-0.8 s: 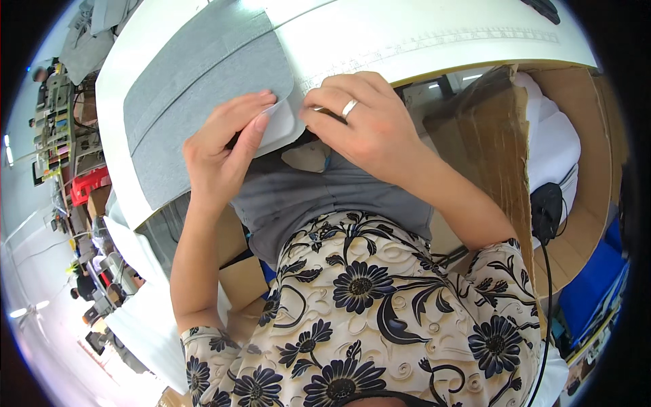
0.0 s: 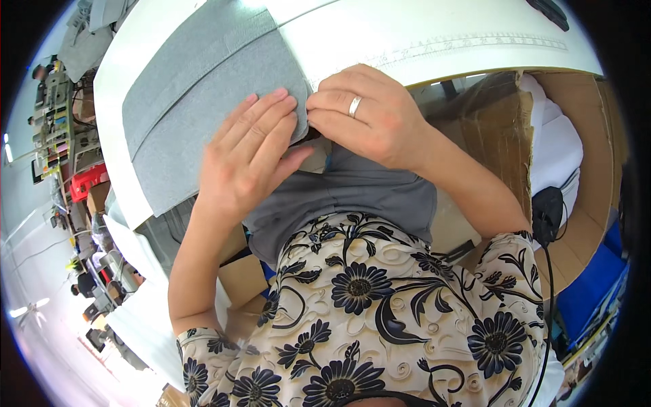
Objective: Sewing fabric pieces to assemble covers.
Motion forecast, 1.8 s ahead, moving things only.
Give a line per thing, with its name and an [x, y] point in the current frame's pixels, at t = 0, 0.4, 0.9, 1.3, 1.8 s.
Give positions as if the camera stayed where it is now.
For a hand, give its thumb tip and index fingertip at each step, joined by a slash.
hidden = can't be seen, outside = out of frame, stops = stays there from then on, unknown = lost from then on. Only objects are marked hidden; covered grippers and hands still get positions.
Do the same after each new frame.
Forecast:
grey fabric cover panel: [205, 97] [203, 100] [213, 95] [215, 101] [221, 104]
left hand: [292, 136]/[290, 118] [285, 130]/[285, 119] [269, 48]/[266, 31] [274, 55]/[274, 35] [274, 57]/[280, 31]
right hand: [329, 126]/[322, 115] [319, 116]/[314, 105] [334, 136]/[330, 121] [361, 148]/[349, 133] [361, 153]/[356, 132]

